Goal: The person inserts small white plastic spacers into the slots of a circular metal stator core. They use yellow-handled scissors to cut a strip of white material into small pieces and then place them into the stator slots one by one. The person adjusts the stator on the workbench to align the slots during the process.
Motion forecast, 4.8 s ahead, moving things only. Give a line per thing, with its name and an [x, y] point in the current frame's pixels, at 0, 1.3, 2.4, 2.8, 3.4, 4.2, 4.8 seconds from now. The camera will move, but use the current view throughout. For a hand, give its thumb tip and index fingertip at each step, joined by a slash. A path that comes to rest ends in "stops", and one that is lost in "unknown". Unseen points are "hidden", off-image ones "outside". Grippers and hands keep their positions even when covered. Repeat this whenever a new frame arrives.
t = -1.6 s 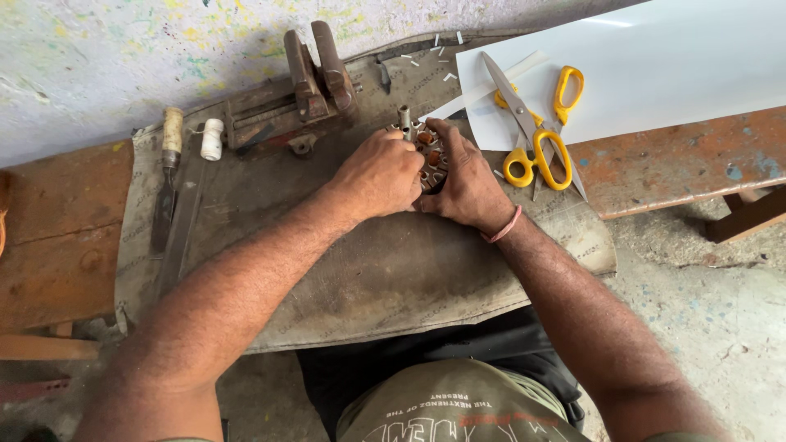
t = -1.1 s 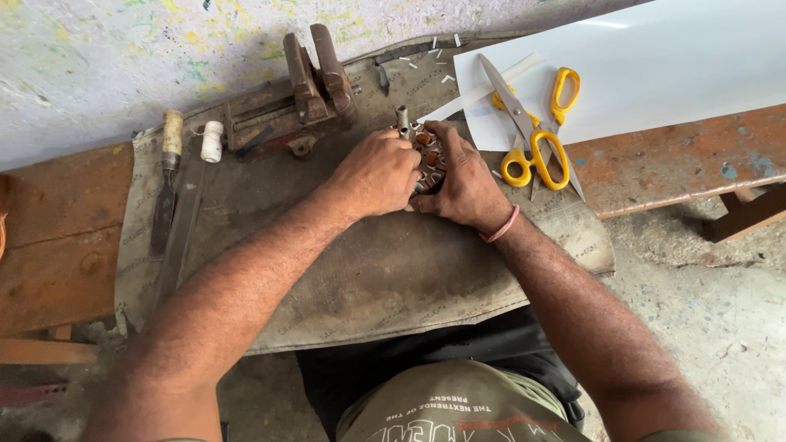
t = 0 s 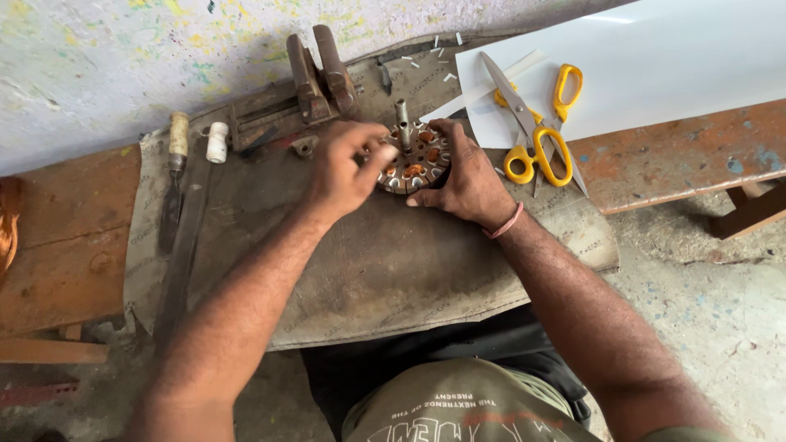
left hand: [398, 157]/[388, 135] [414, 206]/[406, 171] [406, 199]/[356, 111] [427, 202]/[376, 114] [415, 205]/[391, 151] [408, 202]/[393, 157] [374, 143]/[355, 124]
right hand: [409, 203]/[432, 123] [422, 204]/[411, 158] [428, 178]/[446, 112] [458, 148]/[449, 118] [426, 204]/[416, 159] [418, 202]/[412, 155] [407, 205]/[443, 109]

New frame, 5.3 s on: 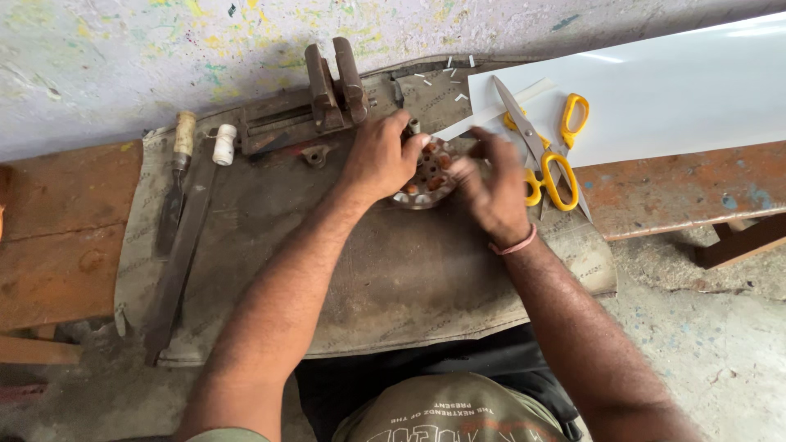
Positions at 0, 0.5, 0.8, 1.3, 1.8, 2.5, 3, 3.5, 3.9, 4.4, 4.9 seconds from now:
left hand: [428, 136]/[412, 127] [420, 153]/[399, 115] [433, 214]/[386, 127] [433, 214]/[383, 131] [433, 212]/[380, 129] [432, 212]/[377, 130] [447, 207]/[393, 123] [427, 215]/[394, 118] [432, 214]/[394, 120] [430, 211]/[389, 118] [433, 150]/[385, 97]
right hand: [455, 163]/[478, 130] [448, 182]/[442, 166] [434, 190]/[428, 173] [431, 189]/[432, 178] [425, 187]/[430, 179] [431, 185]/[432, 177] [474, 133]/[472, 125] [442, 181]/[434, 166] [428, 189]/[428, 176] [432, 188]/[433, 177] [490, 121]/[491, 113]

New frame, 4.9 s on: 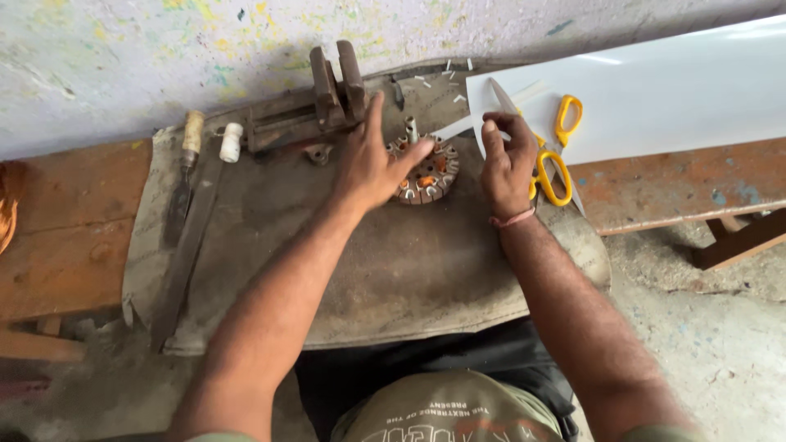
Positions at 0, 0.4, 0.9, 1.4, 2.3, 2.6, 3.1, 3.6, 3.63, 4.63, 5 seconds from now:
round metal stator with copper coils and shaft: [422, 168] [420, 149] [434, 147] [428, 137] [433, 124] [424, 126] stops
left hand: [429, 155]/[384, 105] [403, 110]/[407, 125] [403, 127]/[437, 123] [420, 200]/[390, 99] [438, 174]/[400, 94] [439, 170]/[393, 97] [447, 173]/[401, 111] [445, 172]/[423, 140] [445, 172]/[423, 139] [434, 174]/[399, 94] [434, 173]/[398, 95]
right hand: [484, 127]/[485, 120] [483, 151]/[497, 96] [412, 205]/[461, 98] [442, 195]/[420, 66] [447, 132]/[449, 100] [438, 144]/[436, 133] [433, 147]/[432, 143] [437, 143]/[435, 139] [436, 143]/[434, 139] [433, 151]/[425, 140] [433, 149]/[431, 144]

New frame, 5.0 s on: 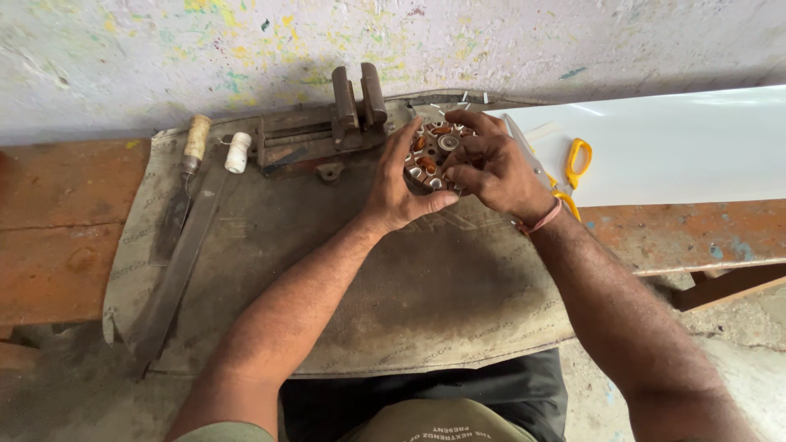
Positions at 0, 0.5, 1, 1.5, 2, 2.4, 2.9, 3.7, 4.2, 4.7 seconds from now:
left hand: [452, 201]/[417, 119] [454, 202]/[415, 120] [454, 201]/[414, 119] [454, 198]/[413, 119] [454, 186]/[406, 119] [465, 195]/[413, 126] [467, 201]/[418, 129] [428, 158]/[410, 123] [440, 186]/[420, 141] [448, 185]/[467, 173]
right hand: [453, 177]/[450, 171] [451, 172]/[454, 173] [459, 172]/[450, 166] [456, 175]/[452, 170] [491, 138]/[470, 123] [493, 139]/[468, 123] [494, 140]/[470, 122] [465, 185]/[471, 118] [460, 202]/[468, 122] [465, 207]/[465, 124]

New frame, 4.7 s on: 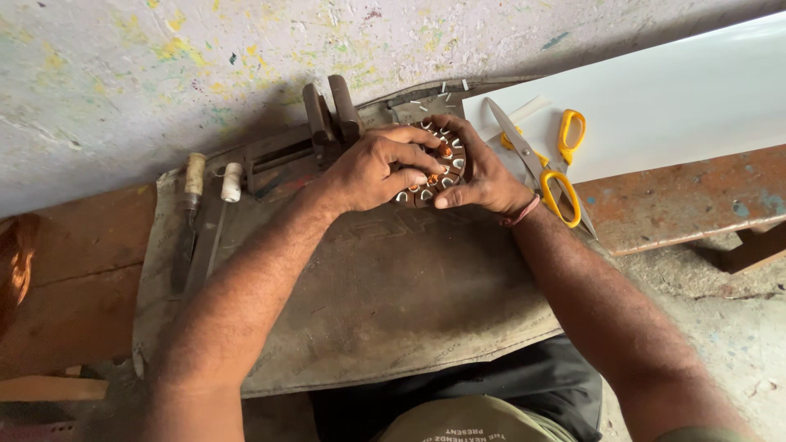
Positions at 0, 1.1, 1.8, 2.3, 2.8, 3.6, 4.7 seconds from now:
round metal stator with copper coils and shaft: [424, 162] [414, 159] [416, 158] [413, 157] [415, 157] [410, 148] [406, 152]
left hand: [423, 183]/[439, 168] [425, 202]/[411, 178] [425, 174]/[413, 171] [426, 171]/[411, 173] [425, 171]/[413, 169] [408, 190]/[387, 98] [407, 194]/[386, 98]
right hand: [439, 203]/[434, 117] [431, 203]/[427, 118] [427, 203]/[431, 118] [429, 206]/[431, 120] [424, 208]/[434, 118] [451, 151]/[452, 132] [430, 174]/[420, 167]

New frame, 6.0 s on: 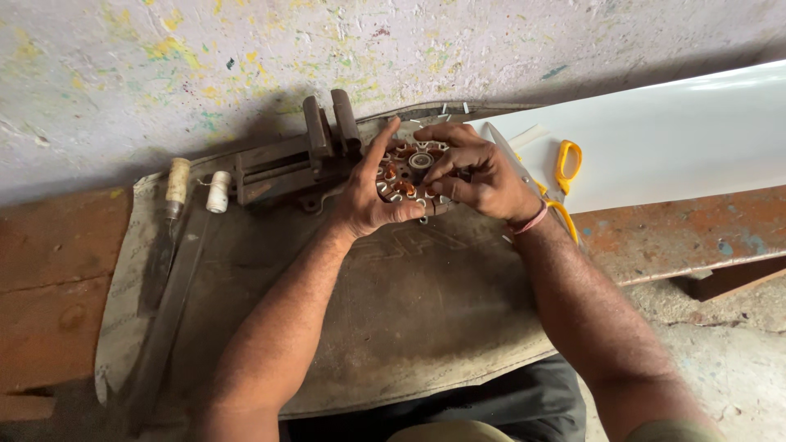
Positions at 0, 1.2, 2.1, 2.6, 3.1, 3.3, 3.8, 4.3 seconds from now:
left hand: [418, 215]/[395, 120] [408, 225]/[384, 124] [408, 200]/[383, 114] [408, 201]/[384, 118] [411, 205]/[383, 118] stops
right hand: [440, 192]/[431, 184] [476, 133]/[464, 142] [430, 179]/[425, 175] [436, 169]/[433, 174] [431, 180]/[431, 180] [425, 186]/[428, 178] [426, 181]/[433, 180] [430, 181]/[433, 184]

